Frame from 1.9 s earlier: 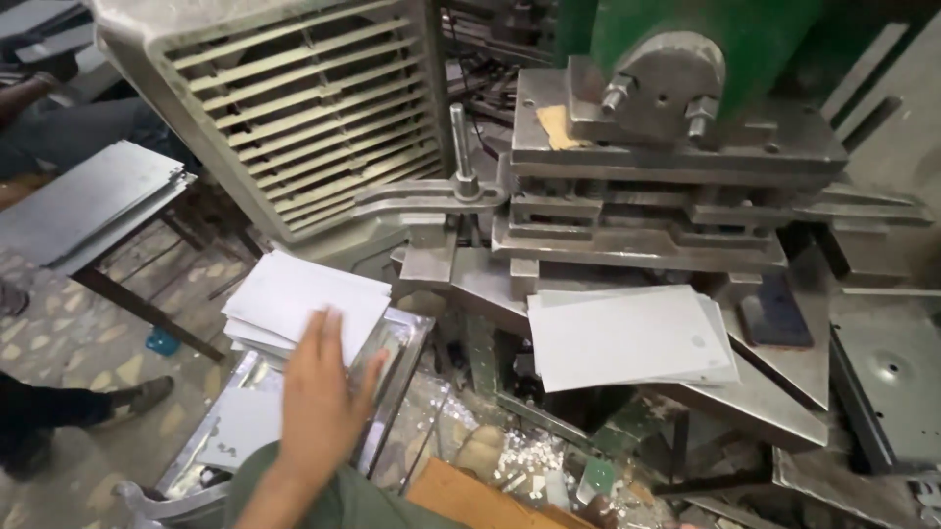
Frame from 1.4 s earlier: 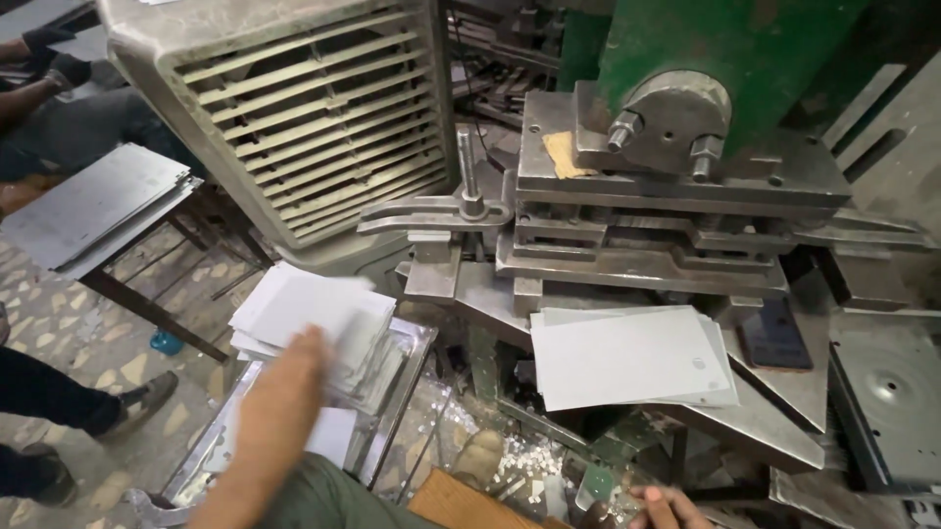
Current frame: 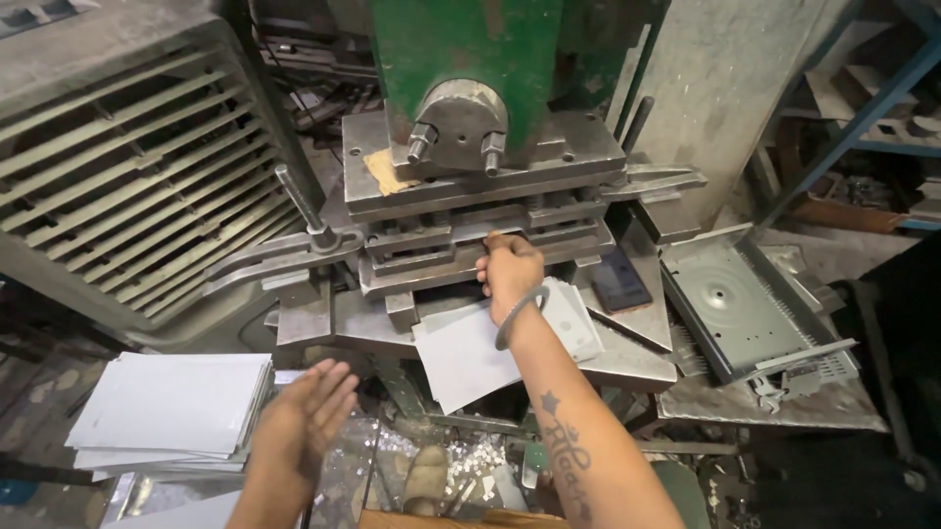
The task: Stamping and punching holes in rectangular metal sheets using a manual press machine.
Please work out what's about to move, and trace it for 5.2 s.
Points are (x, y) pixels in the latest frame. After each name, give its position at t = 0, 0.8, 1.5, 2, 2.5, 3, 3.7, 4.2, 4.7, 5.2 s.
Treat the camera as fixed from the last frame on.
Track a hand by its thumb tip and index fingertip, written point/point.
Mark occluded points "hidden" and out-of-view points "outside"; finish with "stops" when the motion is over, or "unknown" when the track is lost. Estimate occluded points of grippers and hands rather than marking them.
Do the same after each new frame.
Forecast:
rectangular metal sheet: (487, 226) (489, 231) (507, 318) (486, 351) stops
rectangular metal sheet: (174, 401) (174, 401) (116, 406) (468, 291) (484, 222) (481, 224) (482, 224) stops
left hand: (314, 376)/(326, 362) (266, 429)/(208, 410) (49, 432)/(58, 447) (380, 324)/(391, 311) (345, 338)/(363, 327) (226, 356)/(191, 356) (266, 425)/(214, 398) (271, 428)/(224, 404) (249, 468)/(224, 430) (268, 474)/(240, 431)
right hand: (496, 236)/(486, 240) (501, 233)/(486, 243) (514, 356)/(508, 365) (482, 343)/(470, 340) (469, 236)/(462, 244) (486, 234)/(476, 241) (486, 237)/(475, 239) (486, 236)/(476, 241) (487, 264)/(479, 258) (487, 248)/(481, 247)

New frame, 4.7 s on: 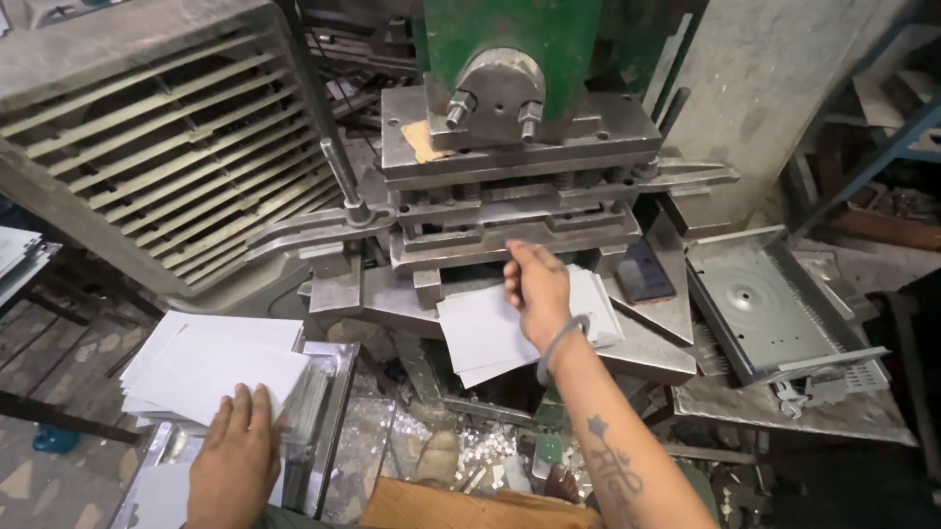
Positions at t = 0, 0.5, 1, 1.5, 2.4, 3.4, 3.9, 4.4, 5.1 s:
rectangular metal sheet: (515, 209) (515, 216) (513, 220) (527, 320) (523, 324) (523, 324) hidden hidden hidden
rectangular metal sheet: (216, 369) (214, 370) (222, 368) (227, 338) (527, 212) (523, 207) (529, 312) (526, 320) (526, 320)
rectangular metal sheet: hidden hidden hidden (261, 376) (261, 376) (240, 366) (199, 363) (252, 358) (251, 361)
left hand: (280, 427)/(259, 390) (297, 434)/(274, 392) (273, 436)/(257, 405) (142, 370)/(144, 369) (375, 333)/(380, 323) (282, 426)/(256, 380) (174, 395)/(167, 369) (326, 425)/(286, 375) (274, 409)/(272, 372)
right hand: (518, 248)/(510, 241) (518, 233)/(512, 231) (525, 225)/(518, 226) (542, 349)/(533, 373) (506, 221)/(501, 226) (531, 214)/(527, 217) (539, 352)/(529, 355) (528, 381)/(518, 403) (524, 400)/(514, 421)

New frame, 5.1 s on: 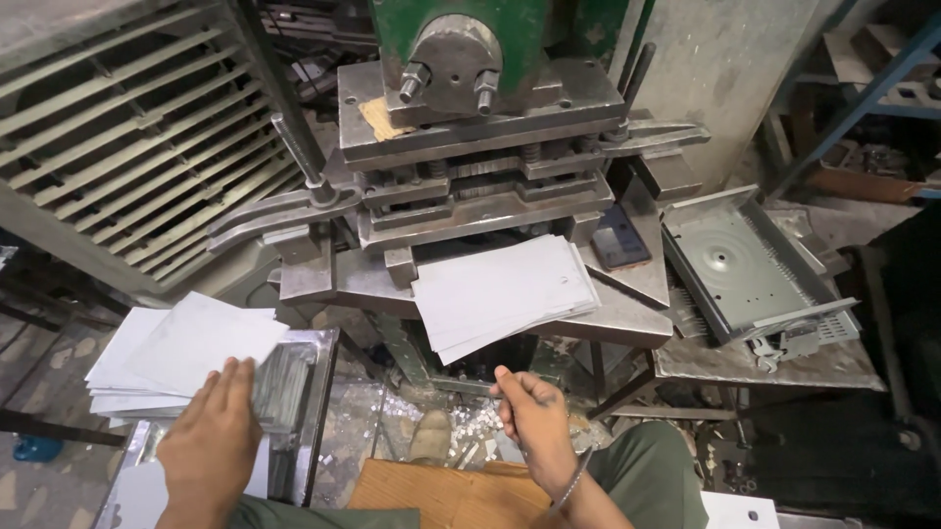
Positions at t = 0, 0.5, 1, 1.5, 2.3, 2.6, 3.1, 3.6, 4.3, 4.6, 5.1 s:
rectangular metal sheet: (203, 348) (228, 356) (206, 294) (489, 209) (487, 184) (491, 188) (501, 201) (514, 285) (498, 292) stops
rectangular metal sheet: hidden hidden (195, 350) (195, 350) (195, 350) (195, 350) (191, 346) (225, 277) (470, 205) (486, 183) (490, 182)
left hand: (247, 398)/(243, 362) (284, 412)/(271, 391) (115, 352)/(120, 335) (414, 225)/(419, 230) (288, 301)/(294, 297) (320, 375)/(275, 330) (287, 381)/(270, 333) (160, 265)/(163, 254) (342, 267)/(361, 265) (277, 297)/(292, 291) (247, 318)/(261, 309)
right hand: (502, 373)/(493, 395) (509, 380)/(500, 404) (509, 369)/(495, 390) (501, 228)/(497, 237) (503, 192)/(496, 196) (505, 191)/(496, 197) (505, 212)/(503, 212) (493, 334)/(490, 346) (493, 216)/(484, 226) (477, 200)/(469, 203) (508, 191)/(495, 197)

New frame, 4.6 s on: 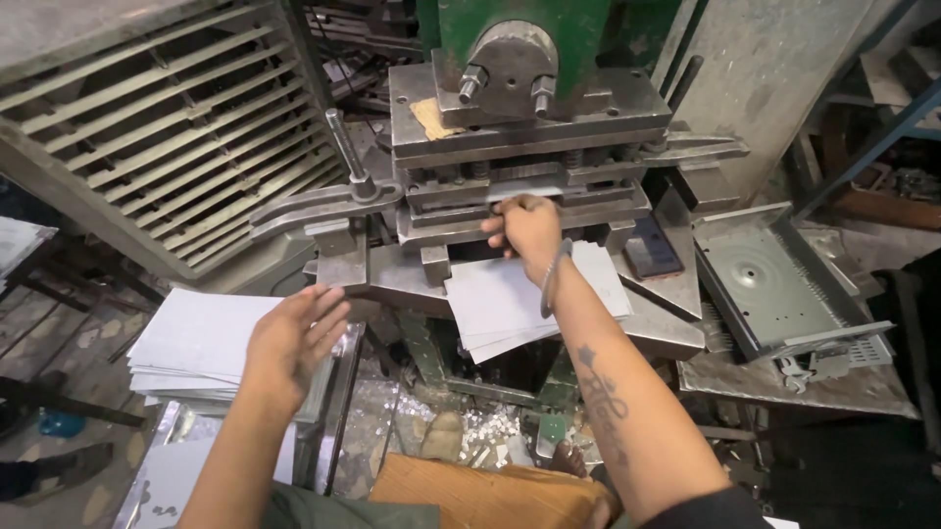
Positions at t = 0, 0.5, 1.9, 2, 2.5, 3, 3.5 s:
rectangular metal sheet: (522, 188) (523, 188) (543, 273) (539, 288) stops
rectangular metal sheet: (210, 335) (210, 335) (232, 339) (226, 345) (208, 349) (223, 335) (236, 322)
left hand: (306, 294)/(320, 288) (275, 313)/(288, 305) (300, 385)/(267, 350) (301, 388)/(266, 353) (261, 400)/(252, 360) (255, 390)/(243, 365) (259, 396)/(257, 370)
right hand: (504, 204)/(496, 208) (534, 197)/(521, 202) (548, 311)/(541, 317) (549, 320)/(533, 330) (540, 325)/(525, 348) (535, 332)/(518, 356) (527, 342)/(510, 361)

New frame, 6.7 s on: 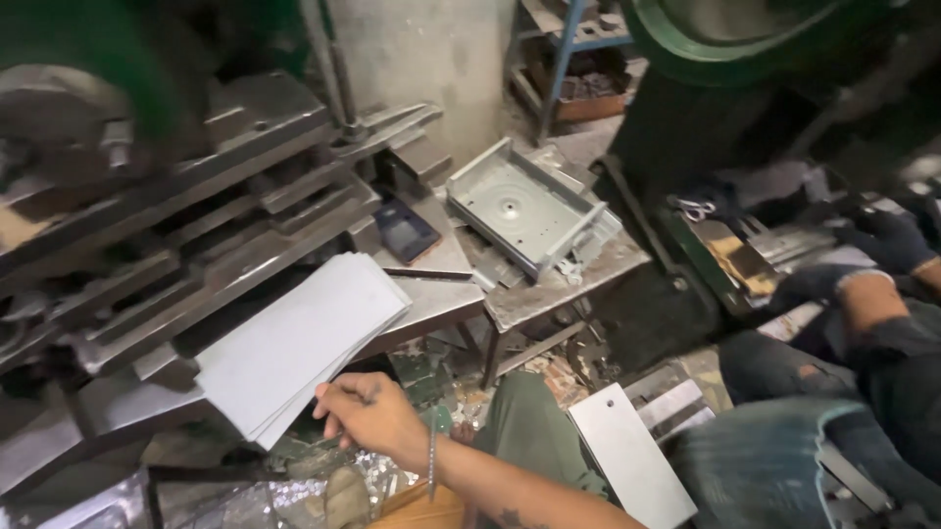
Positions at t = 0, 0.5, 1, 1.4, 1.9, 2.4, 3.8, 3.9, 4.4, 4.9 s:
rectangular metal sheet: hidden (76, 395) (204, 287) (195, 264) (190, 231) (197, 237) (260, 341) (264, 339) (229, 365) (229, 365)
rectangular metal sheet: hidden outside outside outside outside outside outside outside (27, 362) (75, 277)
right hand: (319, 390)/(318, 417) (279, 398)/(267, 403) (250, 322)/(247, 336) (219, 275)/(214, 285) (215, 243)/(199, 244) (226, 238)/(211, 247) (283, 368)/(279, 382) (289, 368)/(283, 389) (244, 323)/(235, 336) (194, 259)/(189, 263)

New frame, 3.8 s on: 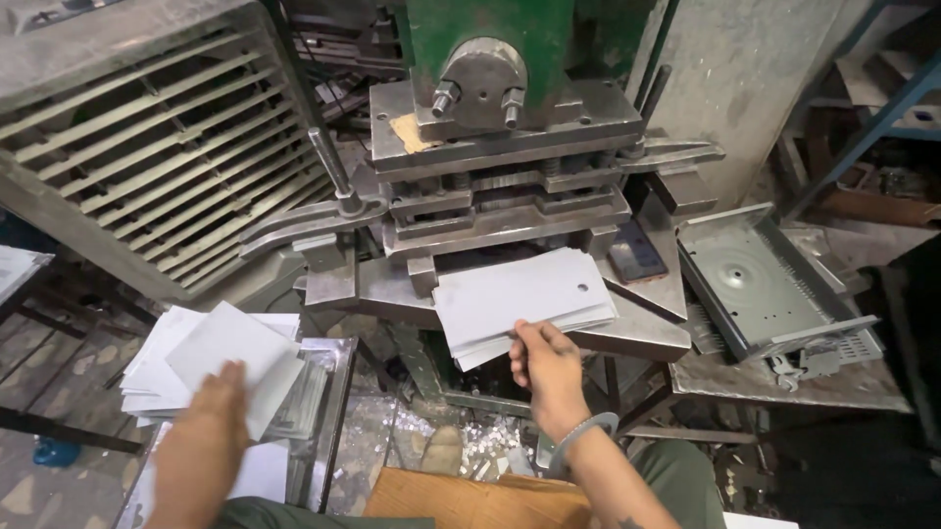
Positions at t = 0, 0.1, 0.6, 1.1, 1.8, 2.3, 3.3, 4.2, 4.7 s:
rectangular metal sheet: (232, 360) (204, 340) (492, 242) (487, 199) (491, 195) (500, 197) (498, 287) stops
rectangular metal sheet: hidden (214, 361) (214, 361) (214, 361) (214, 361) (220, 358) (442, 263) (494, 193) (499, 189)
left hand: (242, 398)/(235, 368) (171, 367)/(167, 361) (426, 257)/(433, 260) (358, 309)/(376, 303) (300, 370)/(318, 361) (297, 431)/(260, 389) (364, 298)/(377, 287) (271, 350)/(284, 339) (284, 420)/(249, 375)
right hand: (521, 326)/(514, 335) (525, 328)/(512, 342) (516, 277)/(502, 284) (491, 214)/(487, 216) (510, 207)/(501, 204) (518, 204)/(506, 205) (508, 334)/(499, 329) (513, 205)/(506, 205) (515, 200)/(506, 210)

